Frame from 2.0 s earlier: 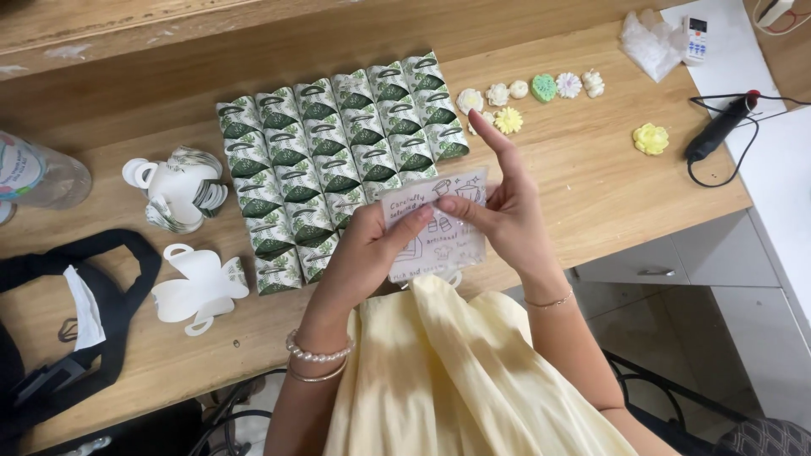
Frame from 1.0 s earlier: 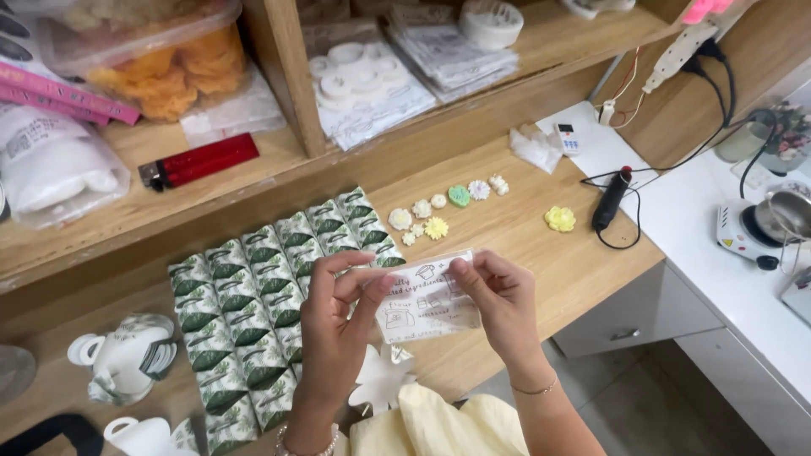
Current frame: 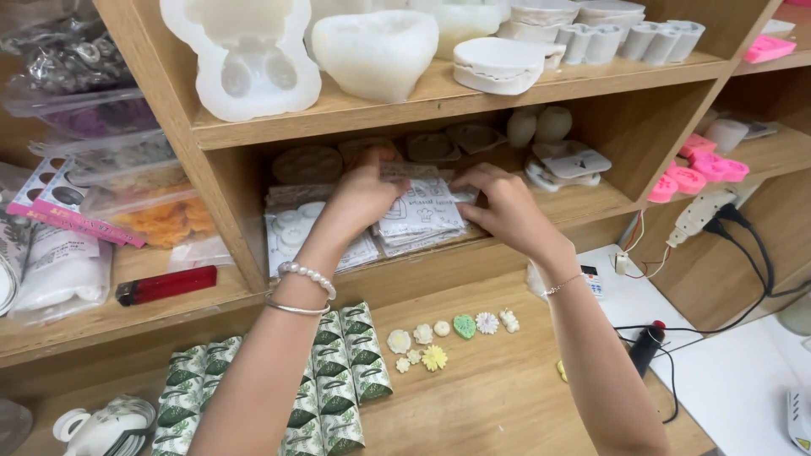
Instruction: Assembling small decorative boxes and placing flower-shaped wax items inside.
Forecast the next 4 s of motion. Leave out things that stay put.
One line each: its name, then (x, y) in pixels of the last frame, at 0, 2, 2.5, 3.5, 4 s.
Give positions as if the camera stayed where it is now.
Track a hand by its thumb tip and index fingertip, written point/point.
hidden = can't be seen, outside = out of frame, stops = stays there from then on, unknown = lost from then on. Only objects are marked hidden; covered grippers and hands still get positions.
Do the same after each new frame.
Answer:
left hand: (409, 182)/(389, 155) (418, 285)/(405, 298) outside outside outside
right hand: (460, 206)/(457, 185) (489, 283)/(486, 278) outside/(361, 454) outside outside

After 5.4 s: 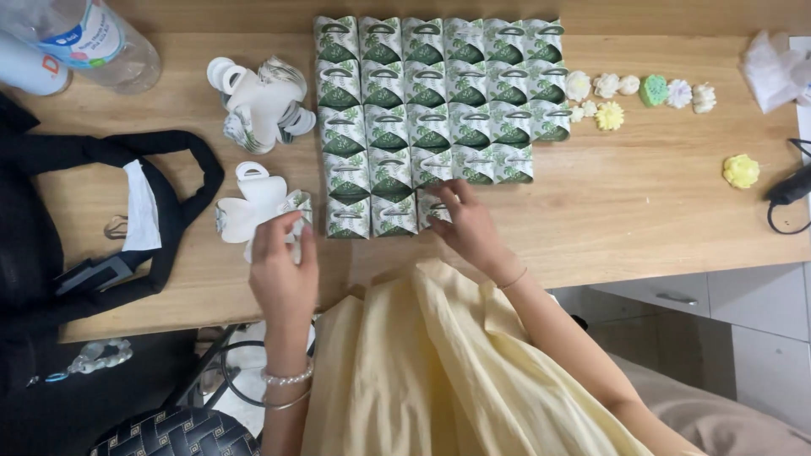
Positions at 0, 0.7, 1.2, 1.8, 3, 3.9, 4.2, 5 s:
green leaf-print gift box: (435, 209) (440, 206) (485, 195) (484, 208) (505, 259) (534, 250) (512, 202) (473, 150)
left hand: (307, 227)/(298, 217) (435, 238)/(398, 198) (531, 249)/(461, 153) (546, 245)/(483, 164) (563, 312)/(518, 195) (558, 279)/(545, 194) (546, 238)/(531, 176) (527, 188)/(472, 116)
right hand: (430, 221)/(429, 192) (465, 222)/(459, 189) (514, 206)/(547, 206) (558, 225)/(564, 213) (605, 215)/(619, 213) (522, 127)/(513, 130) (562, 127)/(547, 103) (544, 163)/(568, 147)

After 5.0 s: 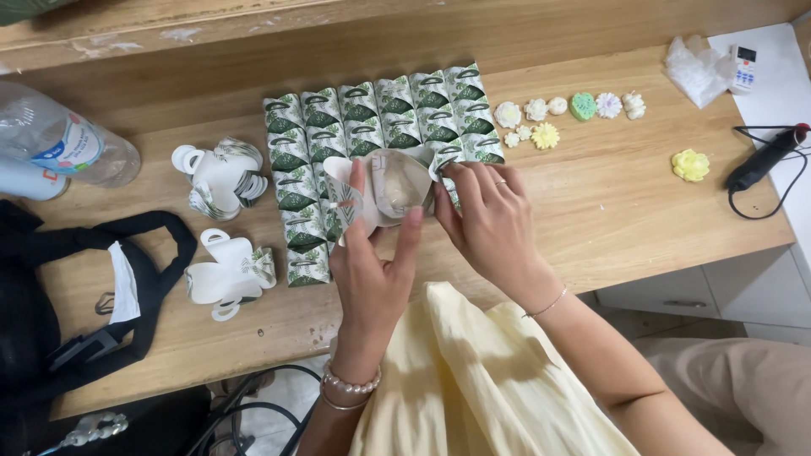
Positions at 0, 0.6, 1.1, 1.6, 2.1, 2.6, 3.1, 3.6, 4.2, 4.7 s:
green leaf-print gift box: (393, 190) (394, 192) (398, 202) (405, 221) (414, 198) (415, 195) (422, 209) (434, 215) (470, 242) (484, 246)
small printed plastic bag: (397, 187) (402, 194) (400, 207) (407, 224) (419, 212) (431, 199) (435, 199) (448, 199) (526, 198) (568, 200)
left hand: (415, 211)/(357, 163) (401, 211)/(378, 189) (408, 219)/(368, 181) (418, 236)/(394, 218) (432, 230)/(419, 220) (383, 216)/(393, 231) (419, 247)/(393, 189) (438, 253)/(405, 195) (468, 263)/(444, 223) (474, 257)/(458, 233)
right hand: (437, 189)/(449, 172) (429, 194)/(435, 180) (433, 199)/(440, 184) (440, 223)/(442, 207) (447, 210)/(452, 197) (503, 188)/(501, 191) (530, 198)/(529, 191) (443, 223)/(449, 174) (556, 195)/(528, 184) (587, 209)/(578, 181)

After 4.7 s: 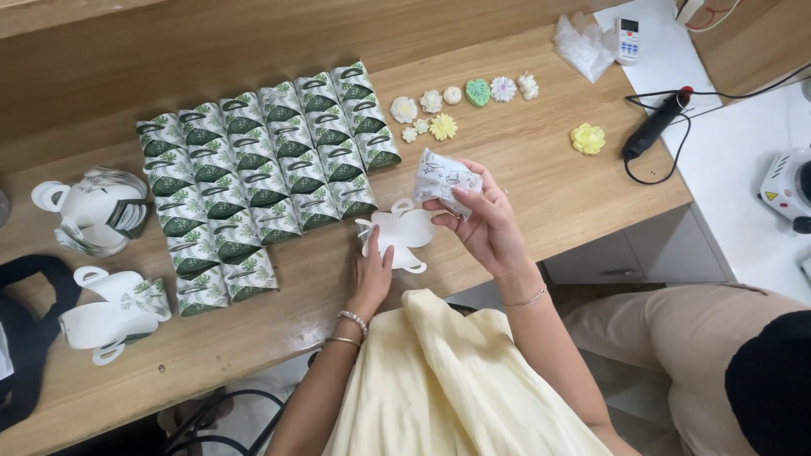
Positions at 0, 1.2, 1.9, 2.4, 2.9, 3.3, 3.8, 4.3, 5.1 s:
green leaf-print gift box: (399, 236) (445, 188) stops
small printed plastic bag: (446, 182) (445, 193) (432, 185) (440, 187) (471, 138) (433, 157) (467, 154) (460, 169) (321, 213)
cream wax rose: hidden hidden hidden hidden (480, 122) (417, 134) (460, 132) (457, 169) (450, 179)
left hand: (393, 248)/(376, 225) (463, 202)/(463, 200) (444, 200)/(448, 186) (445, 207)/(447, 187) (388, 155)/(467, 152) (368, 130)/(404, 104) (466, 167)/(436, 95) (436, 163)/(413, 107) (269, 210)/(277, 166)
right hand: (462, 190)/(456, 162) (479, 154)/(477, 134) (456, 175)/(466, 132) (485, 146)/(473, 150) (464, 153)/(459, 139) (493, 206)/(506, 191) (464, 183)/(460, 153) (455, 196)/(467, 152) (462, 160)/(441, 146)

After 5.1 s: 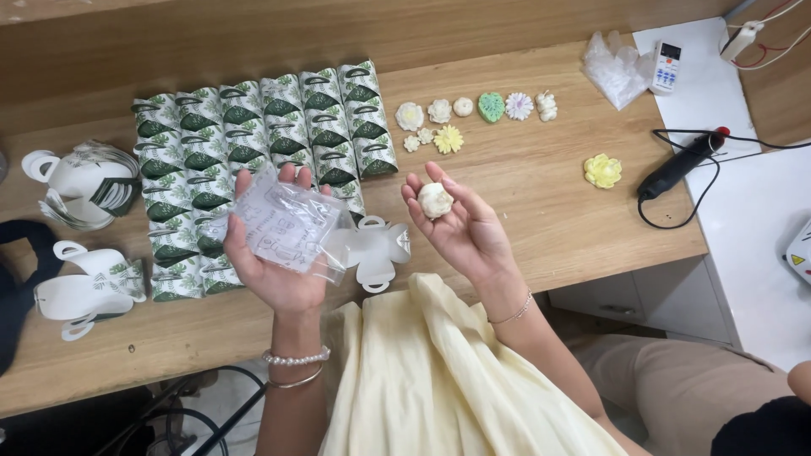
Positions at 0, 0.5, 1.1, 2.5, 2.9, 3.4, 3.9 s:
small printed plastic bag: (288, 225) (293, 227) (291, 231) (301, 231) (302, 233) (320, 238) (332, 240)
cream wax rose: (435, 200) (435, 187) (448, 187) (426, 200) (428, 200) (415, 199) (427, 191)
left hand: (229, 219)/(247, 172) (241, 219)/(258, 169) (244, 224)/(260, 175) (261, 222)/(276, 175) (264, 223)/(279, 177) (288, 219)/(310, 181) (301, 218)/(324, 182)
right hand: (448, 183)/(430, 164) (455, 172)/(424, 146) (486, 169)/(442, 164) (444, 188)/(421, 166) (445, 184)/(420, 173) (436, 188)/(407, 167) (452, 175)/(420, 155)

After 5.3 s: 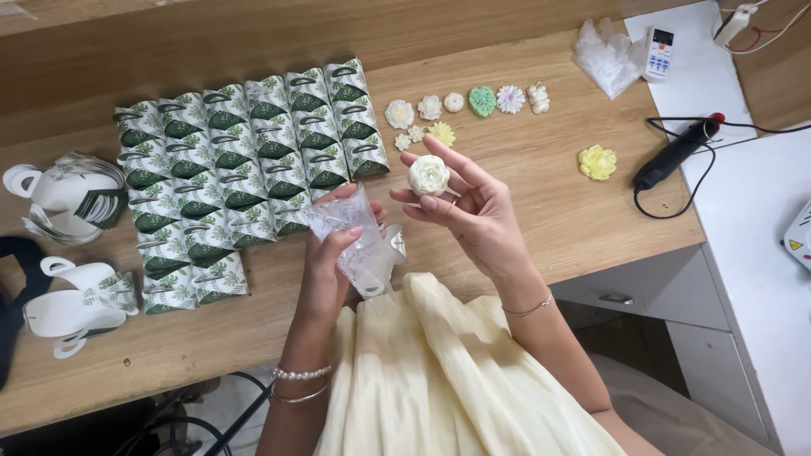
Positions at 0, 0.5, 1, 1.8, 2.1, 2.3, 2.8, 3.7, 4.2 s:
small printed plastic bag: (351, 236) (358, 239) (349, 244) (339, 255) (338, 261) (341, 261) (397, 213) (403, 219) (394, 211)
cream wax rose: (428, 175) (444, 174) (454, 180) (474, 137) (472, 137) (472, 140) (468, 128) stops
left hand: (352, 229)/(352, 187) (359, 233)/(361, 193) (353, 230)/(351, 192) (344, 244)/(340, 215) (345, 251)/(341, 222) (343, 247)/(342, 216) (369, 206)/(390, 148) (365, 180)/(366, 174) (391, 194)/(383, 193)
right hand: (426, 201)/(428, 138) (477, 170)/(450, 145) (461, 192)/(457, 160) (467, 147)/(480, 130) (466, 148)/(478, 128) (467, 150)/(478, 125) (445, 171)/(420, 155) (439, 176)/(433, 171) (472, 184)/(485, 149)

